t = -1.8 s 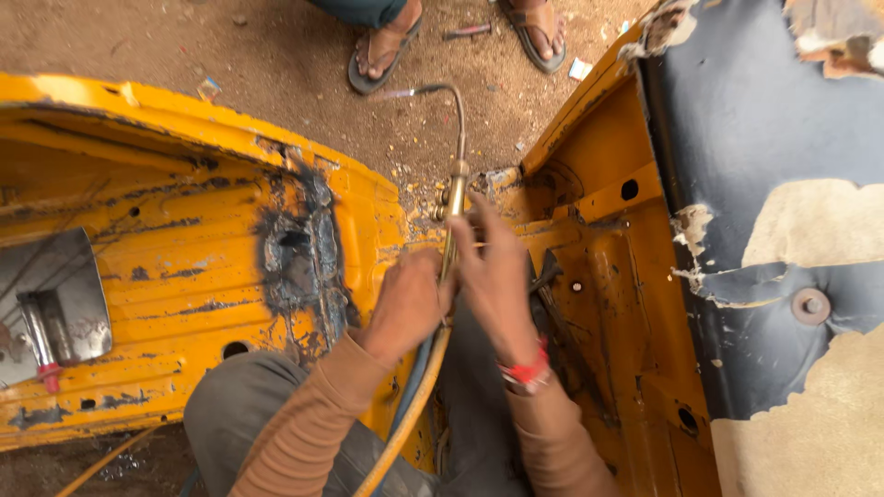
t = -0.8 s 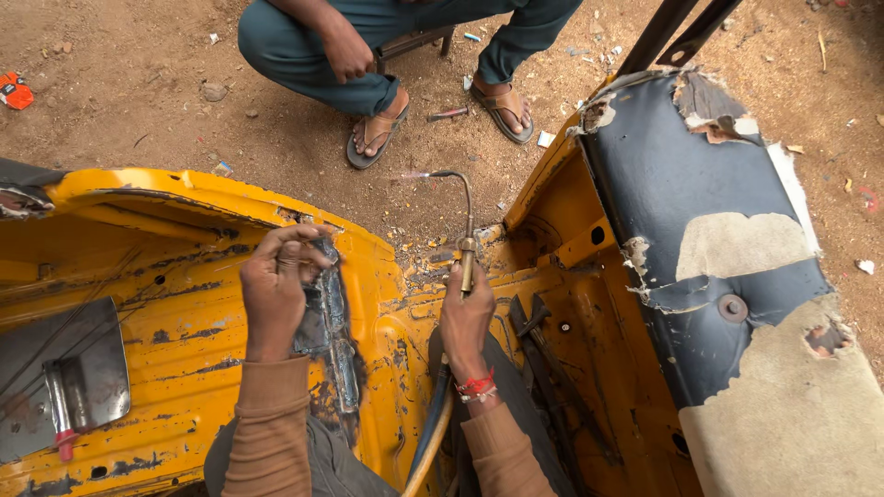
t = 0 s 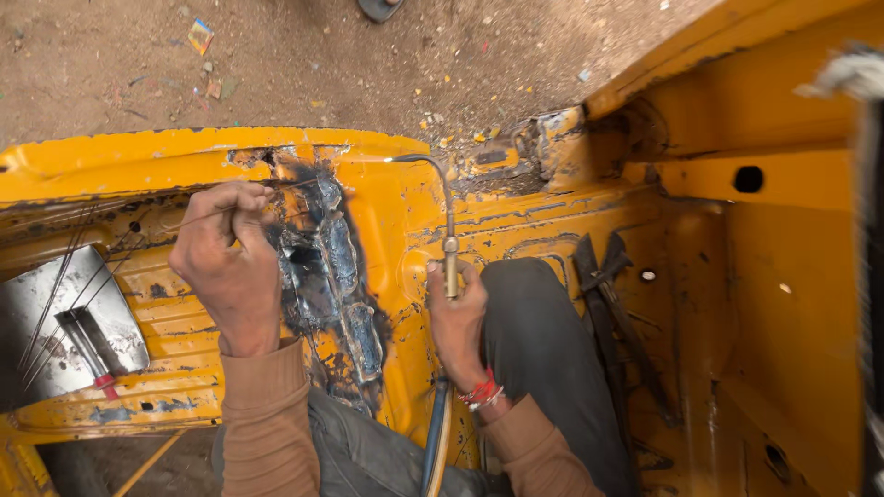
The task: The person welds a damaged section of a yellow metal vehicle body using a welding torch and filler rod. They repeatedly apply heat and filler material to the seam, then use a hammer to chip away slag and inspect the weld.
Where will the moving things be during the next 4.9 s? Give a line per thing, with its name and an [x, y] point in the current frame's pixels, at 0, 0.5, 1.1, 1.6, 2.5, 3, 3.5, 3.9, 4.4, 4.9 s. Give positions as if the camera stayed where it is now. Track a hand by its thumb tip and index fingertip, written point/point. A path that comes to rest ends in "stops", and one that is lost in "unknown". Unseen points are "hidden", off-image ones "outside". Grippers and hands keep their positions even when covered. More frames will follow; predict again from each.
brass gas welding torch: [450, 258] [414, 274] stops
thin filler rod: [242, 204] [267, 212] [271, 212] [270, 212] [275, 210] stops
left hand: [248, 201]/[255, 203] [277, 204]/[281, 206] [278, 206]/[285, 205] [276, 206]/[286, 206] [283, 204]/[289, 204] [280, 207]/[289, 203] [281, 202]/[290, 203] [284, 202]/[291, 203] [282, 202]/[291, 201] [283, 211]/[293, 203]
right hand: [431, 265]/[437, 268] [400, 284]/[404, 288] [393, 287]/[397, 291] stops

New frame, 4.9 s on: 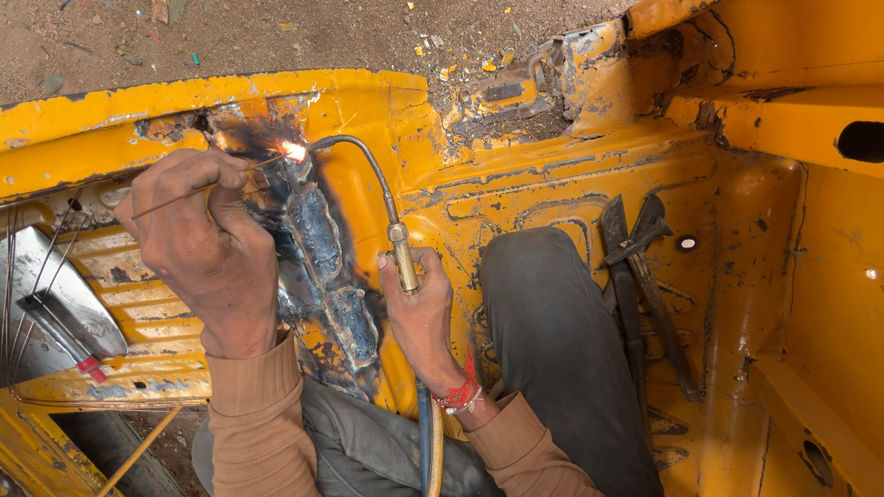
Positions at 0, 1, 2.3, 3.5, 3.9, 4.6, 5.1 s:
thin filler rod: [211, 186] [215, 183] [225, 170] [232, 166] [234, 168] [237, 170] [246, 164]
left hand: [222, 187]/[230, 181] [232, 175]/[236, 179] [236, 172]/[248, 167] [243, 177]/[255, 163] [247, 170]/[260, 165] [249, 170]/[259, 163] [251, 165]/[265, 157]

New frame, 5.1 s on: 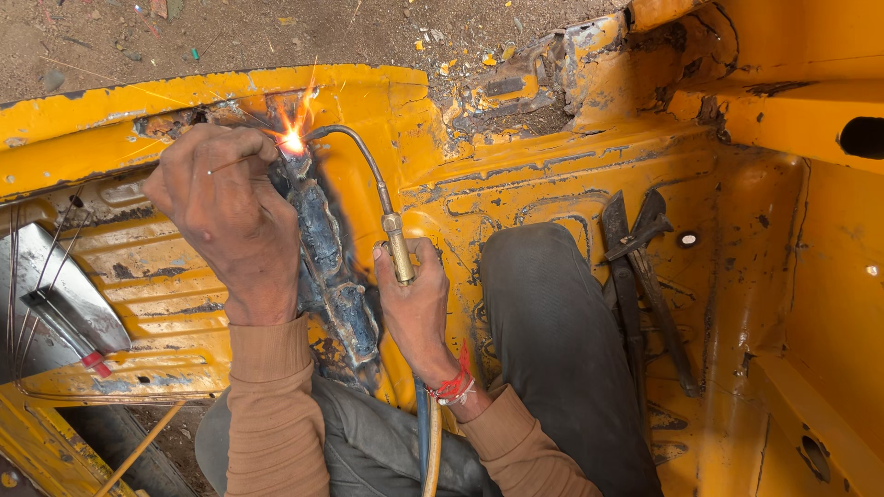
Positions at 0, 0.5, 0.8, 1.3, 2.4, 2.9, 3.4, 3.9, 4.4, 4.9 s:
brass gas welding torch: [394, 236] [418, 258] [404, 262] [404, 259] [402, 262] [414, 243] [404, 252] stops
thin filler rod: [246, 157] [205, 204] [229, 199] [230, 206] [221, 214] [213, 214] [205, 214] [198, 215] [201, 210] [202, 205]
left hand: [252, 159]/[265, 150] [187, 213]/[176, 234] [216, 208]/[186, 229] [212, 214]/[189, 248] [219, 236]/[202, 241] unknown
right hand: [378, 252]/[392, 257] [397, 276]/[411, 280] [386, 279]/[400, 288] [386, 274]/[400, 282] [384, 280]/[397, 287] [396, 267]/[411, 273] [385, 275]/[404, 275] [380, 279]/[395, 289] stops

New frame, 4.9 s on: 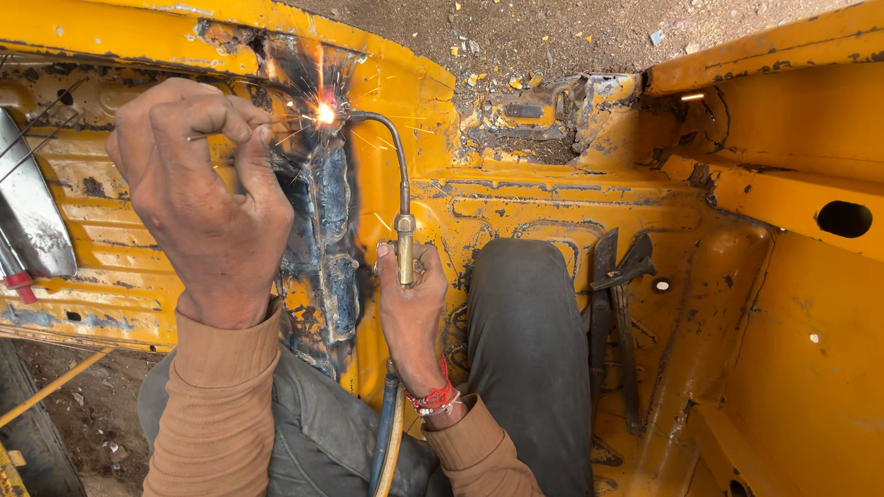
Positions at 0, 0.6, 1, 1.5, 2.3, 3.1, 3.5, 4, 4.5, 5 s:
thin filler rod: [260, 126] [268, 119] [276, 122] [281, 118] [292, 119] [312, 111] [319, 112] [320, 112] [325, 106] [328, 104]
left hand: [255, 147]/[239, 141] [257, 142]/[243, 135] [260, 149]/[250, 138] [262, 145]/[260, 134] [268, 141]/[277, 135] [289, 126]/[300, 125] [295, 124]/[308, 126] [295, 124]/[310, 125] stops
right hand: [383, 249]/[391, 263] [381, 248]/[389, 258] [380, 247]/[388, 258] [378, 244]/[384, 256] [380, 243]/[387, 255] [379, 242]/[385, 252] [375, 237]/[384, 250] stops

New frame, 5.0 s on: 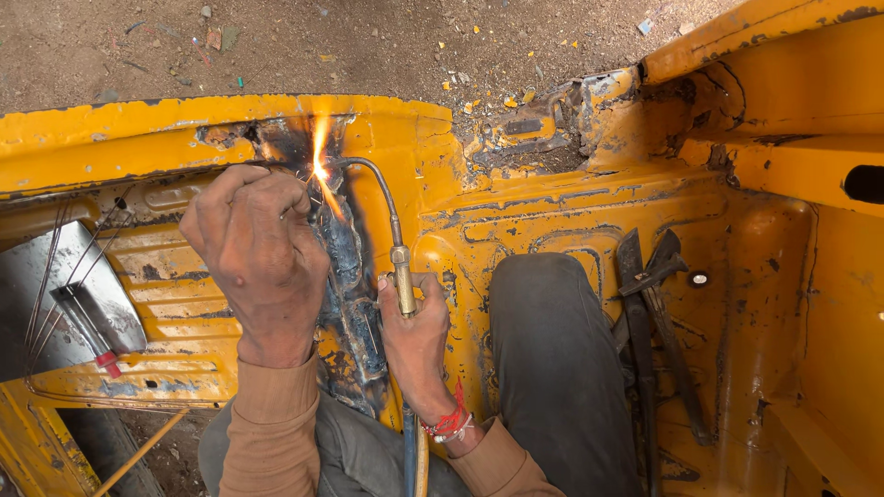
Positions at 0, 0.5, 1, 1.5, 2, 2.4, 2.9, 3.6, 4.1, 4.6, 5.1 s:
brass gas welding torch: [402, 268] [402, 266] [401, 266] [401, 266] [400, 264] [400, 264] [418, 248] [409, 249] [409, 254] [441, 257] [476, 339]
thin filler rod: [308, 179] [311, 178] [311, 178] [312, 177] [314, 175] [313, 176] [275, 170] [273, 165] [216, 207] [311, 299] [416, 367]
left hand: [284, 204]/[297, 204] [286, 204]/[300, 203] [288, 201]/[303, 201] [287, 200]/[303, 202] [289, 201]/[303, 200] [290, 200]/[305, 203] [255, 196]/[239, 228] [256, 215]/[263, 206] [309, 291]/[327, 294] [419, 372]/[404, 339] [481, 478]/[466, 452]
right hand: [385, 283]/[395, 290] [385, 282]/[395, 289] [384, 280]/[397, 288] [382, 279]/[393, 288] [383, 277]/[394, 288] [381, 278]/[392, 288] [398, 262]/[409, 273] [393, 266]/[406, 275] [393, 268]/[408, 274] [422, 284]/[434, 272] [466, 402]/[505, 333]

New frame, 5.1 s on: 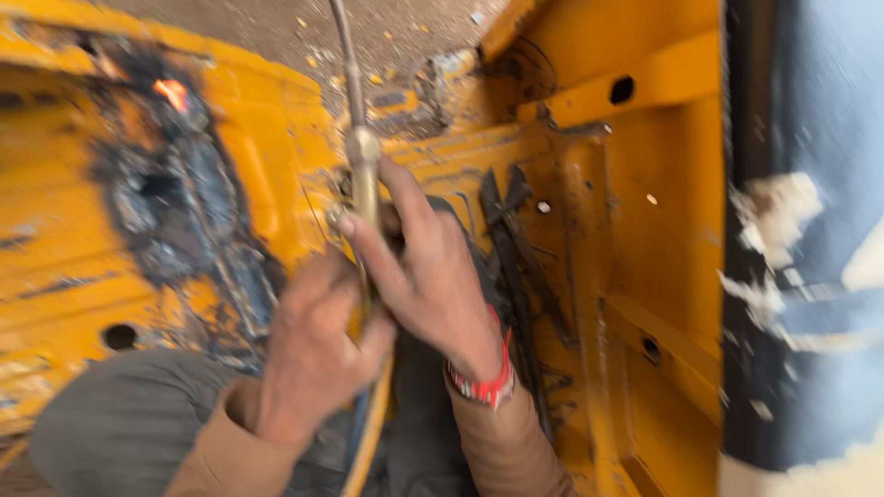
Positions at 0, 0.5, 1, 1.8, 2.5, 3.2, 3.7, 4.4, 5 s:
brass gas welding torch: [363, 168] [382, 183] [422, 201] [424, 217] [444, 212] [476, 199] [473, 199] [462, 218] [442, 206]
thin filler rod: [315, 215] [300, 245] [319, 245] [313, 237] [331, 232] [353, 213] [351, 212] [333, 232] [331, 248]
wooden-handled hammer: [537, 268] [541, 241] [460, 129] [243, 131] [245, 139] [242, 134] [251, 132] [399, 141] [526, 254]
left hand: [387, 312]/[370, 287] [388, 314]/[366, 317] [395, 349]/[374, 346] [393, 360]/[369, 356] [408, 352]/[379, 348] [421, 347]/[390, 337] [420, 347]/[389, 339] [408, 365]/[380, 360] [410, 347]/[385, 348]
right hand: [361, 216]/[385, 156] [536, 263]/[553, 248] [461, 213]/[465, 187] [257, 176]/[259, 132] [259, 179]/[262, 139] [247, 178]/[250, 137] [252, 174]/[255, 136] [398, 183]/[407, 150] [520, 285]/[538, 253]

